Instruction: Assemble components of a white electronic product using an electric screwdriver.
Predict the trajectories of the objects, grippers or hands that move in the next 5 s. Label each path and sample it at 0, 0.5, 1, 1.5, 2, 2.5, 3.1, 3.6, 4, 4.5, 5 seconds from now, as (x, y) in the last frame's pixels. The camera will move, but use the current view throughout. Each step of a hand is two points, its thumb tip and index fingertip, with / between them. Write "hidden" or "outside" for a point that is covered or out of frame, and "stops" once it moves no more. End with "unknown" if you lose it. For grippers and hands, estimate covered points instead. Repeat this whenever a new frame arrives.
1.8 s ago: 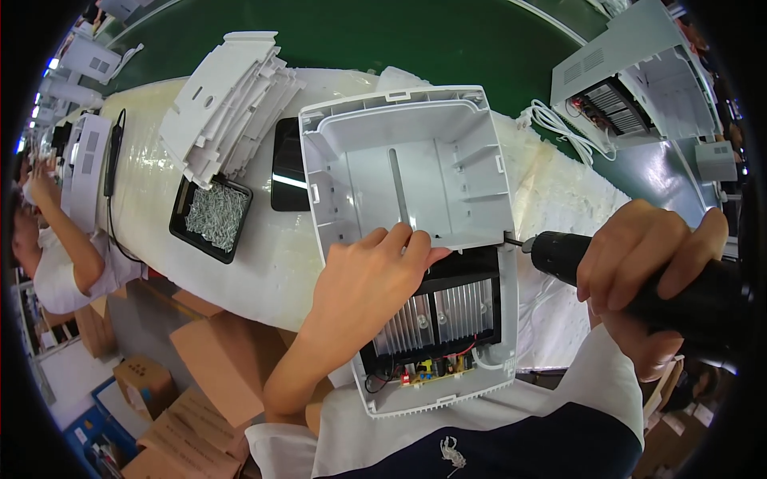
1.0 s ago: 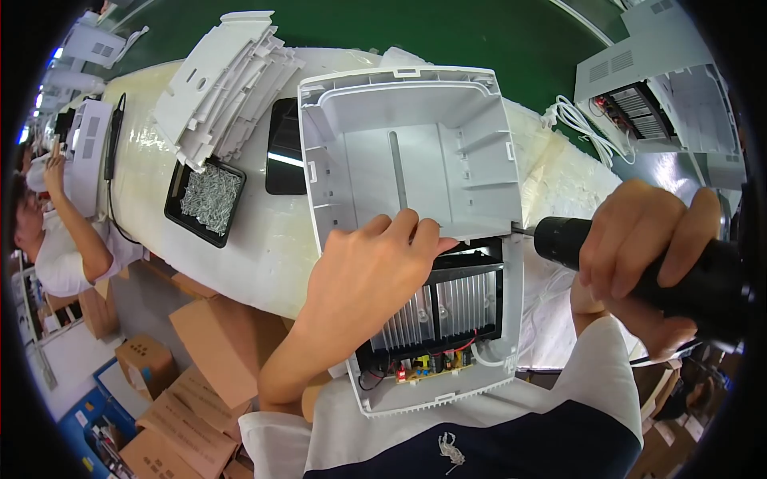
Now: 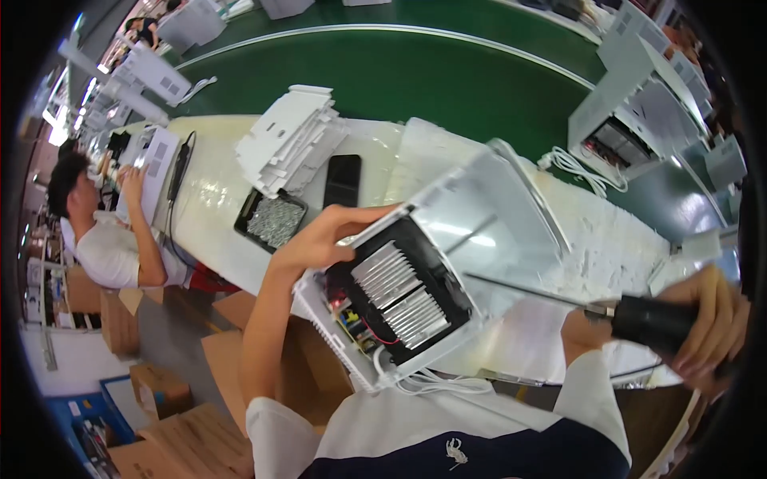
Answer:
white appliance housing with power cord: (431, 266) (441, 274) (441, 274) (441, 274) (441, 274) (442, 273) (443, 280) (437, 279) (439, 280) (439, 278) (445, 274)
black electric screwdriver: (671, 329) (647, 326) (637, 322) (633, 325) (632, 335) (614, 156) (475, 136) (470, 155) (462, 144) (456, 138) (500, 123)
small silver screw: hidden hidden hidden (401, 298) (404, 299) (429, 210) hidden hidden hidden hidden hidden
left hand: (354, 259)/(396, 208) (278, 228)/(273, 227) (291, 232)/(288, 227) (398, 304)/(397, 290) (402, 307)/(402, 288) (453, 320)/(463, 280) (458, 322)/(465, 278) (453, 321)/(466, 280) (467, 331)/(477, 276) (473, 332)/(477, 272) (498, 340)/(502, 281)

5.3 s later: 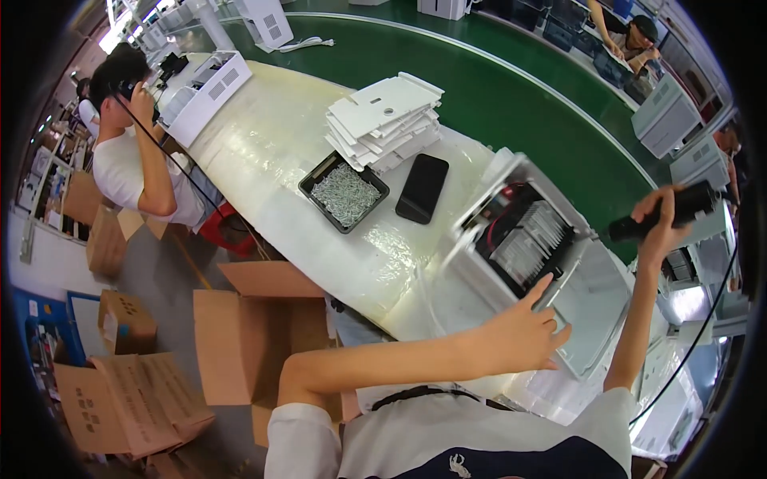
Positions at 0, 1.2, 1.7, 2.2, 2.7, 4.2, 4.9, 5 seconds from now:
black electric screwdriver: (665, 212) (640, 407) (625, 424) (635, 426) hidden (623, 416) (602, 416) (601, 416)
left hand: (547, 367)/(563, 324) (363, 203)/(364, 197) (464, 324)/(483, 315) (477, 351)/(501, 343) (507, 386)/(521, 360) (517, 382)/(518, 362) stops
right hand: (665, 188)/(664, 188) (654, 458)/(664, 443) (656, 467)/(651, 456) unknown

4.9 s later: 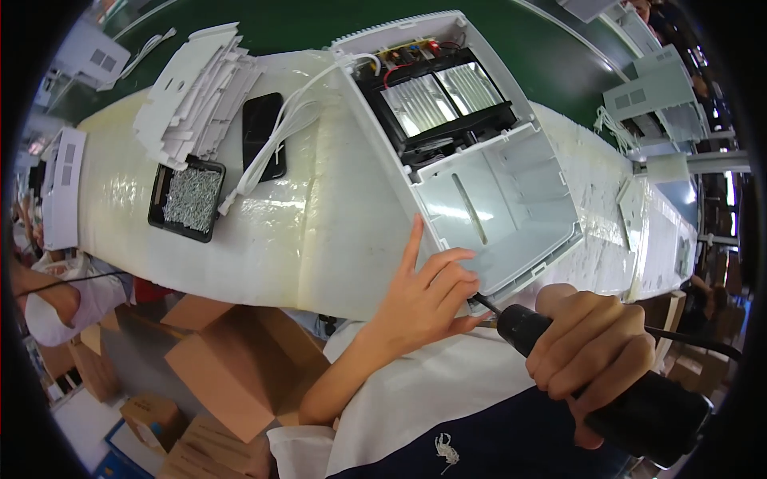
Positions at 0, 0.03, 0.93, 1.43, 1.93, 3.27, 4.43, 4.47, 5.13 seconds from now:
white appliance housing with power cord: (465, 158) (467, 158) (458, 152) (458, 152) (458, 152) (435, 168) (437, 174) (438, 174) (444, 168)
black electric screwdriver: (599, 377) (597, 379) (581, 379) (646, 326) (641, 287) (678, 367) (680, 324) (680, 326) (657, 305)
small silver screw: hidden hidden hidden hidden (218, 192) (553, 269) hidden hidden hidden
left hand: (475, 308)/(471, 288) (477, 309)/(472, 289) (426, 306)/(422, 283) (203, 201)/(197, 194) (212, 185)/(209, 187) (438, 305)/(442, 285) (431, 295)/(426, 297) (433, 294)/(427, 296) (446, 289)/(433, 297)
right hand: (567, 450)/(577, 396) (564, 452)/(574, 398) (539, 438)/(541, 404) (692, 379)/(696, 360) (675, 335)/(675, 321) (687, 414)/(694, 405) (658, 376)/(661, 334) (657, 376)/(661, 335) (625, 365)/(655, 310)

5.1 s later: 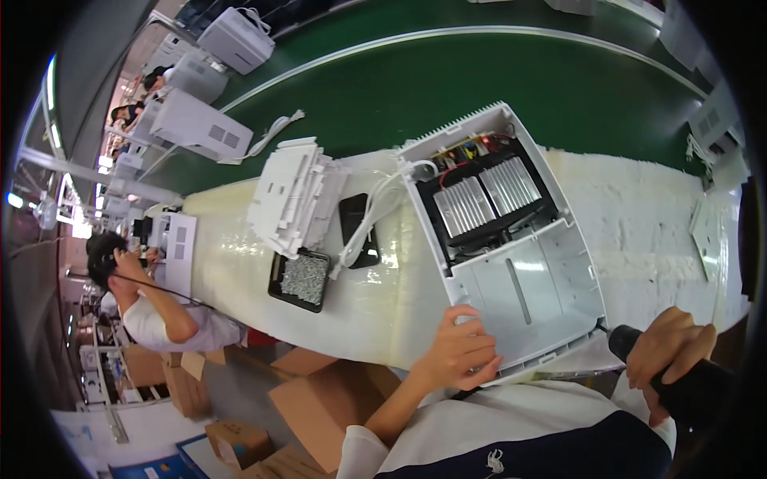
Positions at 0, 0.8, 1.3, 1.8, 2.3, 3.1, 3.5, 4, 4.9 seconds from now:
white appliance housing with power cord: (503, 245) (502, 248) (509, 256) (662, 135) (483, 30) (567, 59) stops
black electric screwdriver: (671, 371) (677, 349) (715, 318) (735, 297) (741, 284) (594, 174) (502, 219) (507, 186) (497, 210)
left hand: (497, 354)/(485, 361) (489, 358)/(486, 355) (484, 357)/(482, 352) (362, 114)/(389, 137) outside (383, 372)/(389, 370) (436, 407)/(420, 407) (416, 386)/(409, 382) (380, 232)/(334, 222)
right hand: (632, 431)/(662, 379) (639, 392)/(661, 332) unknown

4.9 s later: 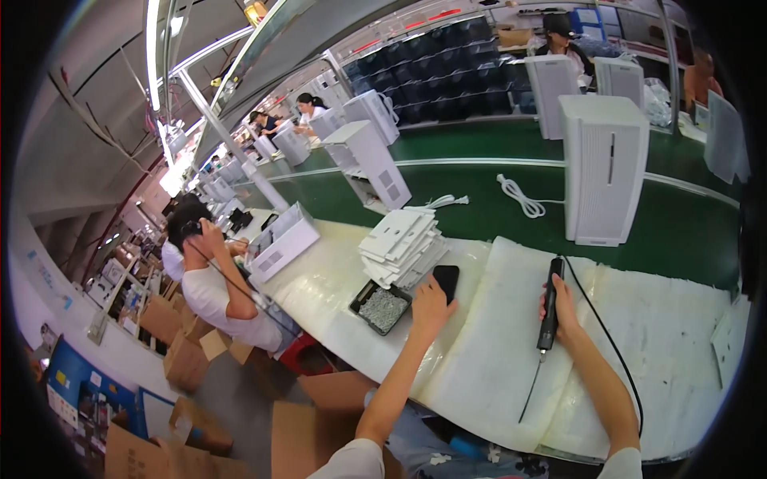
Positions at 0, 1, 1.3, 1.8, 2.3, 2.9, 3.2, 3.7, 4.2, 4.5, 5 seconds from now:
black smartphone: (443, 285) (499, 273) (499, 271) (501, 273) (496, 270) (500, 266) (501, 269) (497, 274) stops
left hand: (458, 300)/(428, 279) (497, 284)/(491, 260) (495, 280)/(492, 257) (503, 287)/(493, 259) (489, 275)/(491, 255) (503, 295)/(491, 253) (503, 297)/(490, 256) (486, 269)/(495, 265) stops

